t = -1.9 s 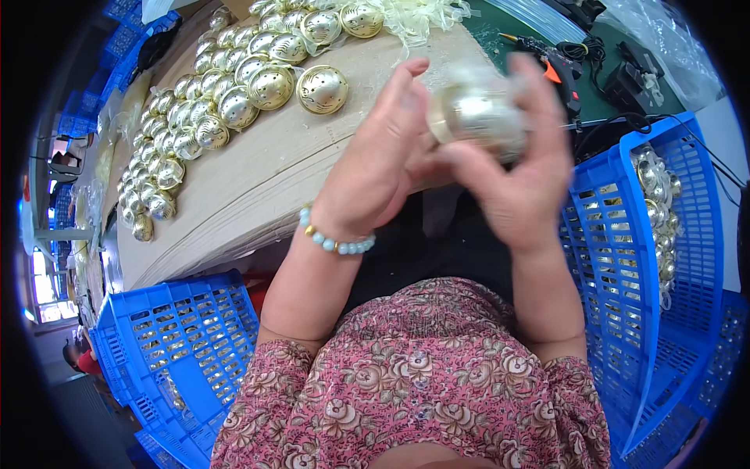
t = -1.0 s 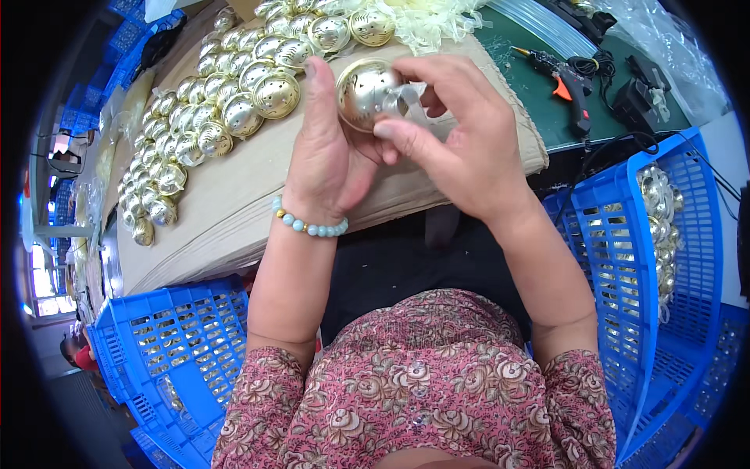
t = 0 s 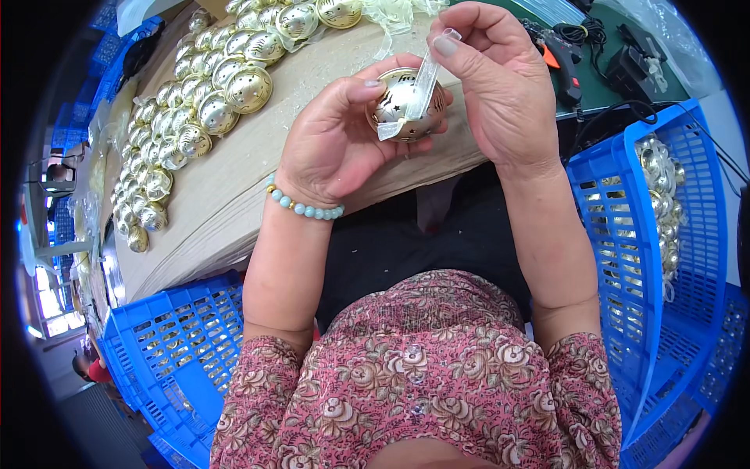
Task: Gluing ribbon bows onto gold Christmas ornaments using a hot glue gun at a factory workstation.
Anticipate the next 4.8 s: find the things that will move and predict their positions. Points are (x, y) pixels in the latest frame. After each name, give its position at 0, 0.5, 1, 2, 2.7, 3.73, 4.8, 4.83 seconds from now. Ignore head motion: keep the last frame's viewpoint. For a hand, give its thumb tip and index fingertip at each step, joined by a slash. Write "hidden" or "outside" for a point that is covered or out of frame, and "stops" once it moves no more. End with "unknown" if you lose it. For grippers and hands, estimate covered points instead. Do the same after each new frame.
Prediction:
black and orange hot glue gun: (555, 49) (562, 39) (567, 33) (471, 56) (549, 34) stops
gold ball ornament: (405, 106) (409, 107) (361, 80) (366, 78) (321, 101) (332, 118) (351, 98) (353, 97)
sheer cream ribbon bow: hidden hidden hidden hidden hidden (418, 52) (411, 163) (399, 161)
left hand: (372, 79)/(422, 62) (414, 74)/(434, 78) (330, 46)/(353, 47) (336, 45)/(355, 49) (286, 72)/(310, 66) (298, 83)/(330, 72) (256, 70)/(359, 54) (256, 71)/(359, 54)
right hand: (445, 36)/(453, 19) (484, 36)/(485, 16) (570, 64)/(572, 55) (493, 82)/(471, 64) (442, 36)/(459, 31) (420, 55)/(416, 55) (431, 151)/(415, 137) (422, 149)/(407, 135)

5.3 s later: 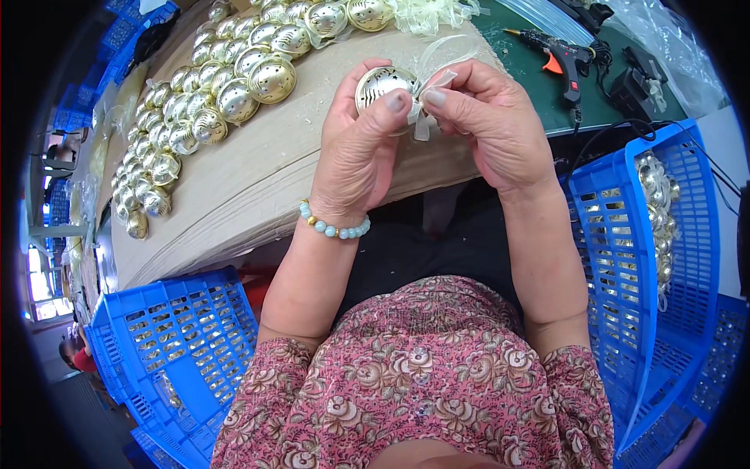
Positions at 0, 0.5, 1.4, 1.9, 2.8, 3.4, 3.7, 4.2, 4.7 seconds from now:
gold ball ornament: (387, 98) (392, 109) (401, 111) (636, 119) hidden hidden hidden hidden hidden
gold ball ornament: (368, 12) (368, 12) (368, 12) (370, 12) (404, 64) (387, 65) (398, 73) (410, 98) (417, 114)
sheer cream ribbon bow: (420, 101) (415, 109) (410, 100) (661, 136) hidden hidden hidden hidden hidden
left hand: (392, 88)/(386, 61) (373, 86)/(390, 71) (369, 74)/(403, 76) (364, 2)/(376, 10) (375, 37)/(398, 46) (361, 29)/(397, 37) (369, 40)/(399, 46) (387, 56)/(426, 64) (422, 75)/(446, 88)
right hand: (433, 96)/(430, 90) (424, 105)/(425, 99) (446, 84)/(436, 85) (625, 132)/(670, 124) (410, 87)/(422, 30) (430, 60)/(424, 48) (445, 64)/(440, 55) (461, 44)/(457, 32) (457, 66)/(463, 33)

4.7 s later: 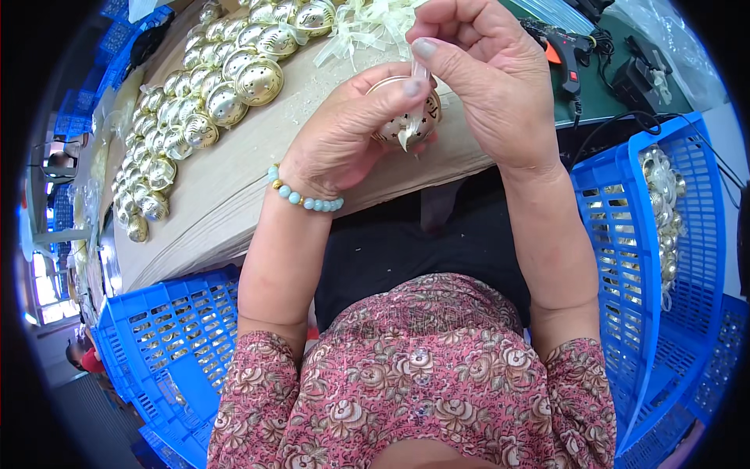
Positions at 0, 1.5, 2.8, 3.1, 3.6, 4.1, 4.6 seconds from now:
black and orange hot glue gun: (564, 47) (564, 47) (559, 44) (598, 44) (506, 58) (505, 60) (574, 61)
gold ball ornament: (404, 111) (407, 112) (345, 66) (358, 69) (377, 69) (377, 74) (326, 111)
left hand: (408, 69)/(437, 82) (409, 72)/(444, 91) (312, 41)/(345, 34) (321, 40)/(359, 36) (339, 34)/(377, 34) (341, 39)/(381, 39) (286, 80)/(326, 71)
right hand: (443, 58)/(448, 22) (416, 43)/(405, 32) (563, 69)/(584, 76) (593, 85)/(587, 56) (530, 108)/(499, 72) (529, 107)/(502, 77) (509, 92)/(513, 72)

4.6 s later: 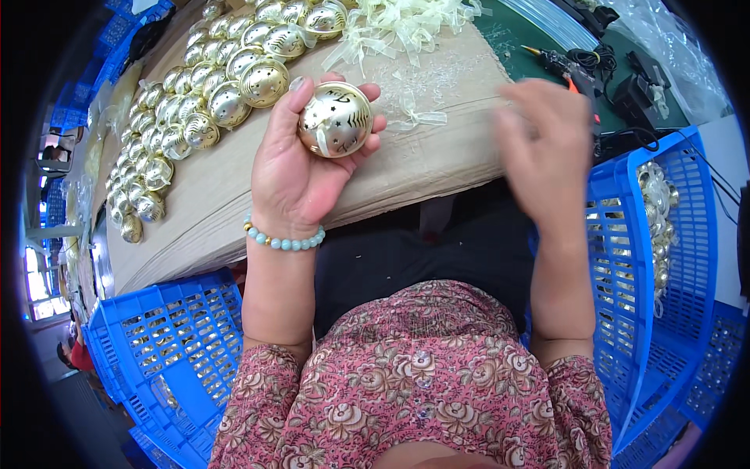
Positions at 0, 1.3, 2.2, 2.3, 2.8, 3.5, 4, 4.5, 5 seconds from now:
gold ball ornament: (335, 120) (379, 127) (382, 127) (383, 127) (392, 126) (676, 176) hidden hidden hidden
gold ball ornament: (265, 83) (265, 83) (265, 83) (265, 83) (265, 83) (266, 80) (301, 83) (370, 98) (391, 117)
sheer cream ribbon bow: (416, 118) (450, 158) (385, 114) (386, 114) (398, 118) (679, 160) hidden hidden hidden
left hand: (295, 85)/(335, 78) (344, 77)/(394, 88) (364, 91)/(388, 81) (363, 92)/(387, 81) (369, 88)/(392, 86) (275, 78)/(248, 58) (252, 62)/(315, 51) (343, 60)/(379, 72) (359, 66)/(406, 77)
right hand: (514, 107)/(519, 87) (474, 145)/(462, 126) (406, 102)/(403, 95) (405, 102)/(402, 96) (416, 92)/(413, 94) (671, 166)/(696, 168) (476, 113)/(499, 38) (420, 106)/(424, 82) (437, 53)/(436, 40)

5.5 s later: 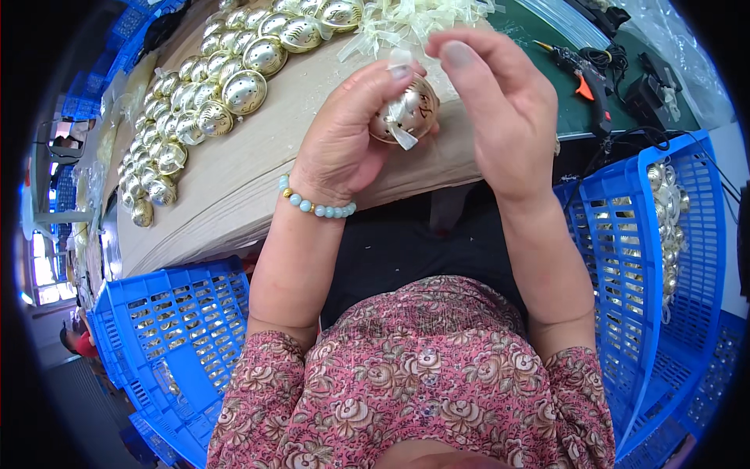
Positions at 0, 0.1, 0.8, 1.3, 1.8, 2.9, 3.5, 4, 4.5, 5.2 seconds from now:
black and orange hot glue gun: (589, 76) (589, 76) (580, 67) (590, 60) (497, 77) (493, 74) (490, 73) (559, 54) (570, 66) (570, 66)
gold ball ornament: (403, 109) (386, 97) (363, 90) (364, 88) (372, 88) (376, 90) (370, 94) (336, 99) (305, 116) (390, 148)
left hand: (397, 68)/(422, 75) (373, 63)/(397, 61) (331, 58)/(365, 54) (333, 56)/(378, 52) (344, 55)/(380, 55) (347, 57)/(386, 55) (345, 58)/(381, 61) (305, 70)/(341, 69) (277, 88)/(314, 82) (365, 107)/(408, 112)
right hand: (434, 61)/(440, 57) (406, 116)/(422, 95) (581, 76)/(602, 78) (594, 87)/(611, 85) (539, 119)/(513, 83) (512, 119)/(497, 74) (508, 123)/(502, 67) (565, 74)/(560, 69) (414, 38)/(413, 34) (464, 117)/(461, 107)

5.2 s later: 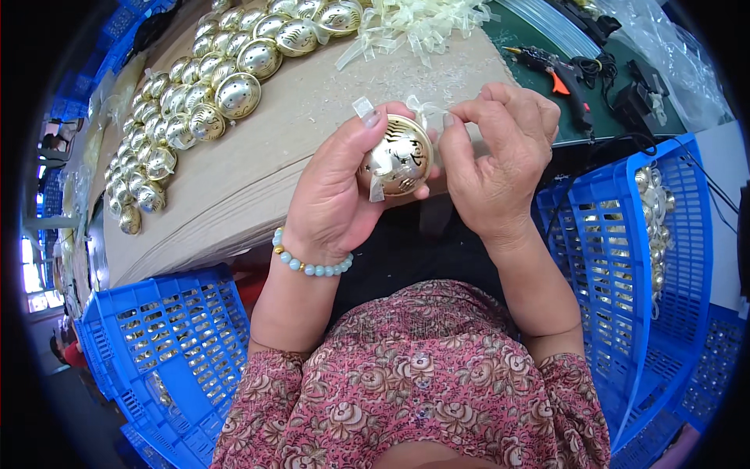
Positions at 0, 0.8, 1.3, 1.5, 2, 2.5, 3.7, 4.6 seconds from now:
gold ball ornament: (395, 155) (370, 132) (365, 118) (370, 122) (386, 132) (388, 130) hidden hidden
gold ball ornament: (339, 16) (339, 16) (339, 16) (339, 16) (339, 16) (339, 16) (350, 43) (416, 140)
sheer cream ribbon bow: (429, 113) (443, 182) (406, 147) (403, 145) (406, 134) (400, 130) hidden hidden
left hand: (370, 113)/(411, 119) (318, 82)/(387, 95) (385, 122)/(375, 79) (377, 110)/(376, 83) (366, 114)/(386, 92) (360, 104)/(394, 95) (368, 70)/(374, 11) (421, 108)/(447, 99)
right hand: (464, 124)/(463, 115) (444, 148)/(434, 131) (410, 108)/(416, 104) (412, 108)/(416, 107) (414, 115)/(417, 110) (426, 102)/(421, 97) (507, 40)/(480, 17) (453, 76)/(454, 56)

